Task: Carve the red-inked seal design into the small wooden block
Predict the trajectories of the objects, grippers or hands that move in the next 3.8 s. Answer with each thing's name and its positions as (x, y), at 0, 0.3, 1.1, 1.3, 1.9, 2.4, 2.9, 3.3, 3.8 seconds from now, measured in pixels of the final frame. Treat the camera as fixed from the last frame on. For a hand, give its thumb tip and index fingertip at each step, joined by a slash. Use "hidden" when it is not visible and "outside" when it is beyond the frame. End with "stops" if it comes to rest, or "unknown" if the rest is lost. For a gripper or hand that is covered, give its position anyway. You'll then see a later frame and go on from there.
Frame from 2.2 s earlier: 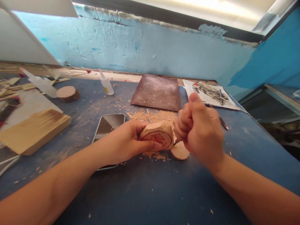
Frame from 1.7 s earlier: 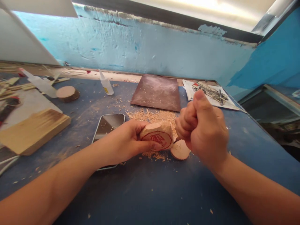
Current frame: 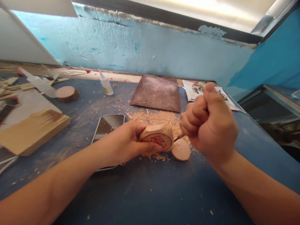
wooden block with red seal design: (157, 137) (158, 138) (158, 137) (158, 137) (156, 138) (156, 137) (157, 137) (155, 142) (155, 150)
small carving knife with wooden handle: (180, 136) (183, 134) (180, 136) (180, 135) (176, 142) (173, 144) (181, 135) (183, 132) (188, 141)
left hand: (164, 148)/(163, 145) (164, 148)/(163, 146) (164, 148)/(163, 147) (163, 149)/(162, 147) (163, 148)/(161, 147) (162, 148)/(162, 146) (163, 146)/(161, 142) (164, 144)/(159, 125) (166, 146)/(166, 129)
right hand: (213, 76)/(215, 119) (204, 80)/(211, 120) (203, 82)/(208, 121) (209, 78)/(215, 118) (205, 83)/(209, 123) (198, 89)/(203, 128) (203, 84)/(208, 123) (201, 87)/(205, 122) (217, 83)/(221, 112)

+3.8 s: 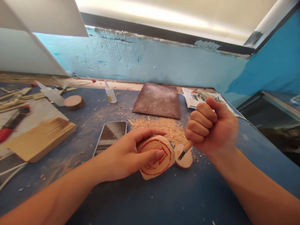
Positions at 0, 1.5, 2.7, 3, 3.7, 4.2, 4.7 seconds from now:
wooden block with red seal design: (156, 157) (163, 146) (160, 151) (156, 151) (156, 150) (154, 149) (154, 148)
small carving knife with wooden handle: (187, 148) (180, 145) (180, 145) (188, 149) (179, 148) (176, 150) (176, 150)
left hand: (167, 153)/(167, 136) (164, 157)/(166, 150) (165, 160)/(163, 157) (162, 159)/(160, 157) (161, 160)/(160, 157) (160, 159)/(157, 153) (161, 158)/(156, 153)
right hand: (210, 95)/(216, 121) (196, 101)/(204, 126) (184, 116)/(195, 137) (192, 113)/(206, 135) (194, 111)/(203, 141) (195, 110)/(204, 142) (200, 103)/(199, 142)

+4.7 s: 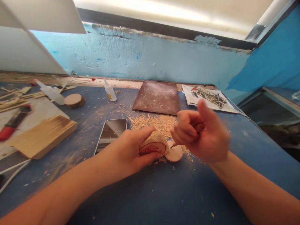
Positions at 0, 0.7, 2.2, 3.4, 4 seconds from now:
small carving knife with wooden handle: (174, 144) (170, 148) (175, 142) hidden (176, 140)
right hand: (198, 98)/(198, 136) (197, 92)/(204, 134) (200, 89)/(208, 127) (190, 98)/(203, 132) (196, 95)/(203, 127)

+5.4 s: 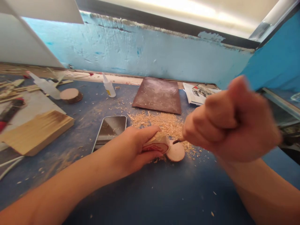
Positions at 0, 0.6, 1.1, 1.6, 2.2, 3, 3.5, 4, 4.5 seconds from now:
small carving knife with wooden handle: (180, 140) (172, 142) (174, 141) (179, 139) (173, 143) (182, 135) (180, 136) hidden hidden
right hand: (202, 88)/(212, 128) (205, 87)/(213, 125) (203, 88)/(213, 126) (201, 87)/(212, 125) (196, 91)/(210, 127) (202, 85)/(212, 123) (200, 88)/(208, 123) (154, 157)/(159, 146) (152, 153)/(162, 146)

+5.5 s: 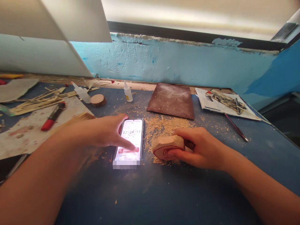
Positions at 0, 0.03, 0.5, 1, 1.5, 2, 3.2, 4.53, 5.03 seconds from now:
wooden block with red seal design: (168, 148) (169, 148) (185, 148) (180, 150) (179, 150) (179, 150) (178, 150) (184, 150) (180, 147)
left hand: (135, 143)/(130, 120) (135, 142)/(129, 120) (140, 114)/(129, 115) (137, 145)/(129, 121) (132, 124)/(126, 123) (131, 120)/(126, 124) (142, 131)/(127, 122) (177, 157)/(175, 157) (178, 154)/(180, 150)
right hand: (169, 155)/(184, 150) (169, 156)/(185, 151) (184, 150)/(203, 147) (178, 154)/(197, 151) (178, 153)/(194, 151) stops

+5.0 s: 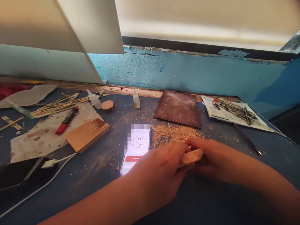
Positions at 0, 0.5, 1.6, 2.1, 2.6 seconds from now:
wooden block with red seal design: (190, 159) (185, 155) (176, 155) (172, 152) (171, 153)
small carving knife with wooden handle: hidden hidden (204, 158) (192, 162) (194, 160)
left hand: (189, 166)/(191, 162) (186, 166)/(186, 161) (178, 164)/(168, 162) (178, 166)/(178, 165) (179, 163)/(174, 155)
right hand: (193, 170)/(191, 160) (195, 164)/(190, 154) (253, 115)/(246, 155) (217, 127)/(217, 161) (233, 114)/(223, 153)

